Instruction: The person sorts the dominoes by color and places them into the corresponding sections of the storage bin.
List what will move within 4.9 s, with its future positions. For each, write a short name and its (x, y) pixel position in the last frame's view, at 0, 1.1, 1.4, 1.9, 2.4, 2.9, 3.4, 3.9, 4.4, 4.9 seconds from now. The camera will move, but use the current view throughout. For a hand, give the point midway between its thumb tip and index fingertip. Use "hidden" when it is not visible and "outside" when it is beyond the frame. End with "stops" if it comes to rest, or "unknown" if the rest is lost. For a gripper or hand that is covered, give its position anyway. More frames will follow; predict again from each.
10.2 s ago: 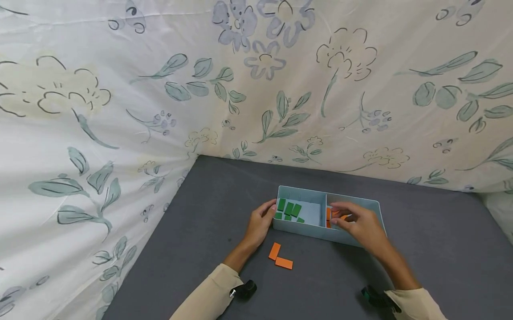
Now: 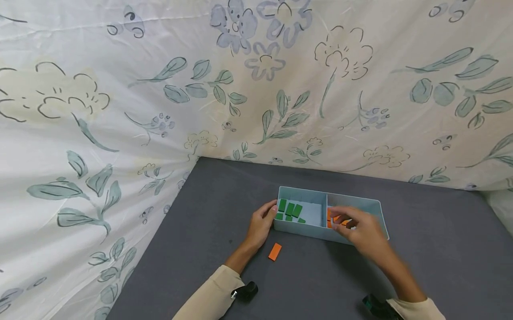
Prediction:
orange domino: (275, 252) (275, 252) (275, 252) (272, 252) (272, 251) (272, 254) (284, 253) (300, 248) (323, 237) (346, 227)
right hand: (333, 220) (293, 252) (285, 258) (280, 257) (274, 253) (270, 257) (280, 253) (298, 249) (322, 238) (346, 227)

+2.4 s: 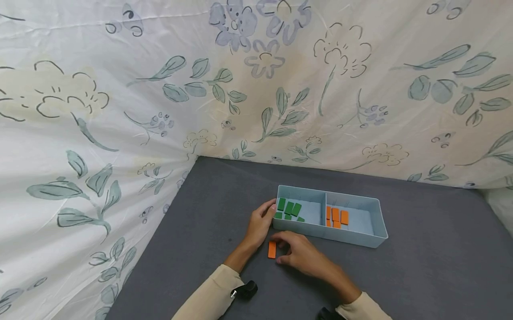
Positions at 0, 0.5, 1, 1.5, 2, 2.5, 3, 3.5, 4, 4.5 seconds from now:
orange domino: (272, 250) (273, 253) (284, 251) (300, 246) (323, 235) (346, 225) (352, 220) (350, 220) (345, 233) (343, 236)
right hand: (274, 252) (270, 255) (280, 252) (298, 247) (322, 236) (345, 225) (352, 219) (350, 217) (346, 230) (345, 233)

